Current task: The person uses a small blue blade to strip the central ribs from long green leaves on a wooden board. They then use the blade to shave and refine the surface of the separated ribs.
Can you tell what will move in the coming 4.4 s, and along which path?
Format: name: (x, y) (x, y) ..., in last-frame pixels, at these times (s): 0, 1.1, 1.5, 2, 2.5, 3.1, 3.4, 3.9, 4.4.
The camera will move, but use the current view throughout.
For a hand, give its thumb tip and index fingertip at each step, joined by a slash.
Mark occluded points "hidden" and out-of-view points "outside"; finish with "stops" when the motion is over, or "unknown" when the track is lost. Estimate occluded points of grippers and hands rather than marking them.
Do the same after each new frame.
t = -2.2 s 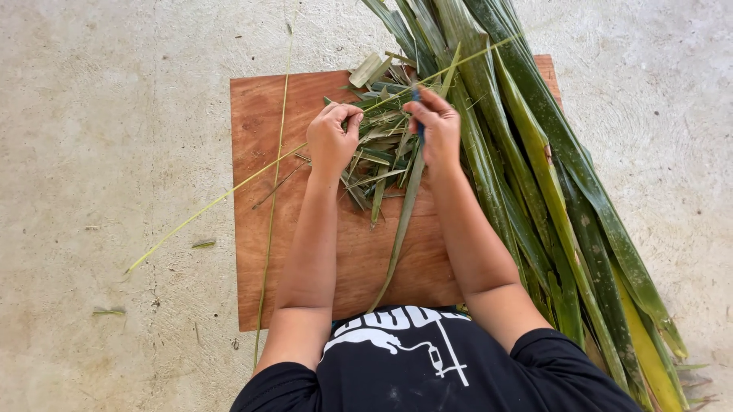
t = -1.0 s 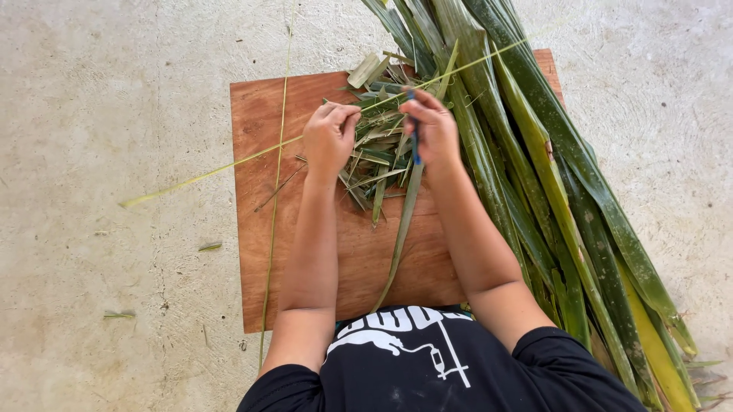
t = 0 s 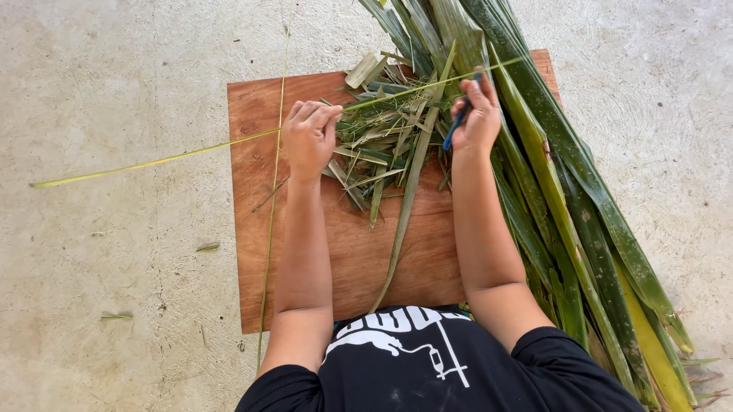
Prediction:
small blue knife: (463, 111) (421, 122) (441, 113) (391, 132) (374, 121) (435, 118) (392, 130) (368, 119) (397, 121)
thin yellow-green leaf rib: (292, 127) (323, 126) (318, 124) (372, 109) (369, 109) (374, 97) (397, 92) (409, 81) (410, 85)
left hand: (336, 111)/(338, 108) (353, 114)/(353, 110) (344, 113)/(344, 112) (362, 114)/(363, 109) (359, 114)/(358, 111) (348, 113)/(347, 110) (360, 112)/(360, 107) (354, 112)/(354, 107) (353, 115)/(354, 110)
right hand: (466, 84)/(469, 70) (416, 101)/(421, 86) (445, 87)/(450, 72) (385, 114)/(382, 98) (374, 123)/(373, 108) (429, 95)/(434, 80) (386, 112)/(381, 98) (369, 124)/(369, 106) (392, 111)/(391, 96)

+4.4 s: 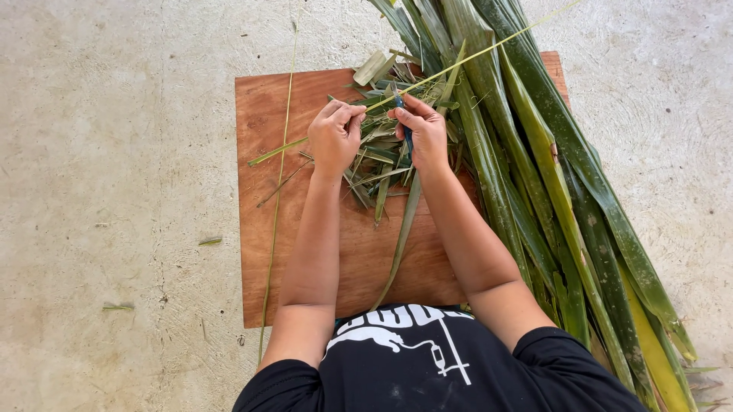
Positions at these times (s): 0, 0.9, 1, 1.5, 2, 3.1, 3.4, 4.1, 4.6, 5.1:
small blue knife: (404, 120) (456, 113) (467, 110) (401, 115) (465, 115) (407, 116) (455, 117) (390, 134) (413, 123) (414, 111)
thin yellow-green leaf rib: (418, 84) (392, 97) (389, 89) (416, 85) (408, 89) (443, 74) (444, 85) (226, 136) (261, 146) (278, 165)
left hand: (360, 113)/(361, 108) (321, 117)/(325, 118) (316, 113)/(318, 114) (357, 115)/(356, 115) (333, 121)/(332, 121) (367, 117)/(368, 114) (348, 120)/(351, 117) (358, 103)/(358, 98) (357, 110)/(358, 105) (368, 112)/(370, 105)
right hand: (399, 109)/(399, 94) (459, 87)/(466, 73) (470, 84)/(479, 71) (396, 112)/(397, 97) (466, 90)/(472, 77) (402, 113)/(403, 98) (452, 93)/(457, 80) (389, 109)/(382, 91) (411, 102)/(406, 83) (405, 105)/(407, 88)

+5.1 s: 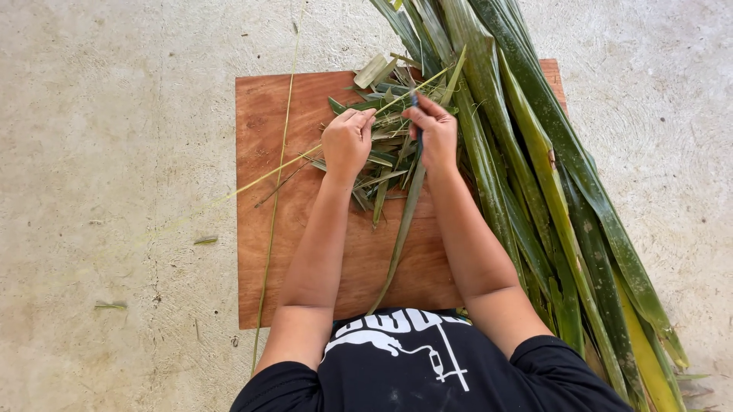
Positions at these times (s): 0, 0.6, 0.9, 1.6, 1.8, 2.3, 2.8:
small blue knife: (417, 117) (407, 118) (438, 115) (459, 93) (412, 103) (407, 104) (445, 120)
thin yellow-green leaf rib: (281, 168) (270, 171) (271, 162) (266, 162) (259, 180) (259, 172) (258, 154)
left hand: (371, 117)/(373, 109) (370, 121)/(372, 110) (368, 120)/(371, 114) (367, 124)/(369, 121) (360, 117)/(361, 117) (362, 120)/(363, 118) (354, 116)/(347, 124)
right hand: (408, 110)/(410, 93) (405, 113)/(407, 97) (434, 101)/(436, 87) (452, 101)/(463, 77) (411, 113)/(445, 73) (408, 112)/(453, 74) (461, 90)/(449, 76)

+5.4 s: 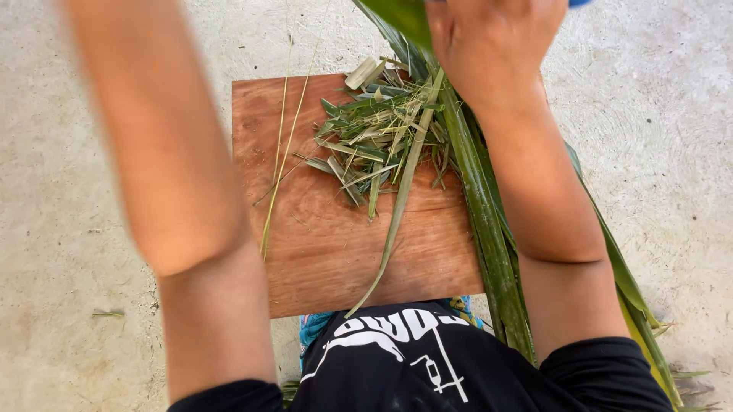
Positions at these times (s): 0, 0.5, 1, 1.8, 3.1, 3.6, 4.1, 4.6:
small blue knife: hidden (479, 39) (426, 50) (426, 77) (432, 122) (420, 140) (413, 145) (407, 120)
long green leaf: hidden hidden (203, 17) (389, 74) (395, 97) (382, 102) (388, 110) (356, 124)

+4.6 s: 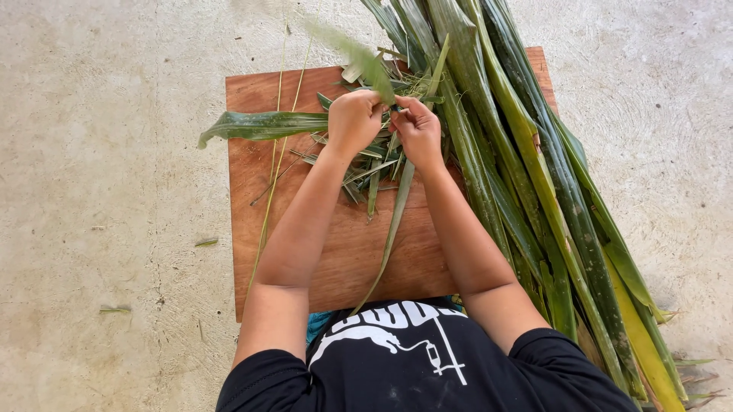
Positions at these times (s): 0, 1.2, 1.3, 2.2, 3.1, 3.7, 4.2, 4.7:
small blue knife: (397, 110) (378, 189) (381, 203) (460, 114) (375, 110) (407, 98) (397, 104) (396, 104)
long green leaf: (344, 117) (265, 85) (268, 89) (300, 110) (283, 151) stops
pale green leaf offcut: (353, 55) (390, 87) stops
left hand: (382, 103)/(385, 101) (320, 20)/(327, 21) (323, 19)/(331, 16) (386, 111)/(388, 85) (367, 107)/(369, 98) stops
right hand: (392, 114)/(391, 99) (370, 160)/(352, 160) (372, 173)/(352, 174) (460, 77)/(465, 92) (381, 118)/(381, 110) (406, 107)/(413, 77) (404, 109)/(421, 73) (402, 109)/(427, 69)

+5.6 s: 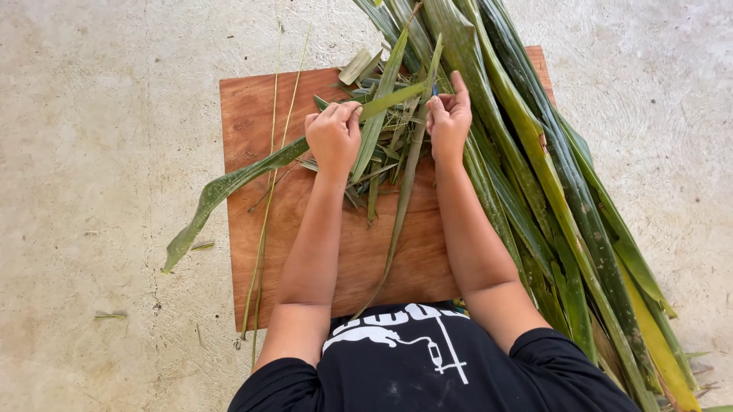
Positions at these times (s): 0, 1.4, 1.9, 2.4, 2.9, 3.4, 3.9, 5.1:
small blue knife: (435, 92) (432, 107) (382, 116) (393, 113) (422, 109) (420, 111) (391, 106) (383, 113)
long green leaf: (283, 156) (275, 158) (277, 159) (276, 164) (273, 167) (272, 168) (282, 155) (278, 153)
left hand: (357, 105)/(358, 103) (363, 99)/(363, 111) (371, 102)/(371, 108) (374, 104)/(374, 110) (369, 108)/(370, 114) (370, 113)/(371, 119) (373, 104)/(375, 98) (371, 102)/(373, 110)
right hand: (429, 101)/(449, 73) (425, 103)/(431, 85) (385, 124)/(383, 105) (391, 118)/(392, 103) (416, 104)/(423, 84) (413, 106)/(418, 86) (388, 115)/(392, 92) (382, 121)/(382, 104)

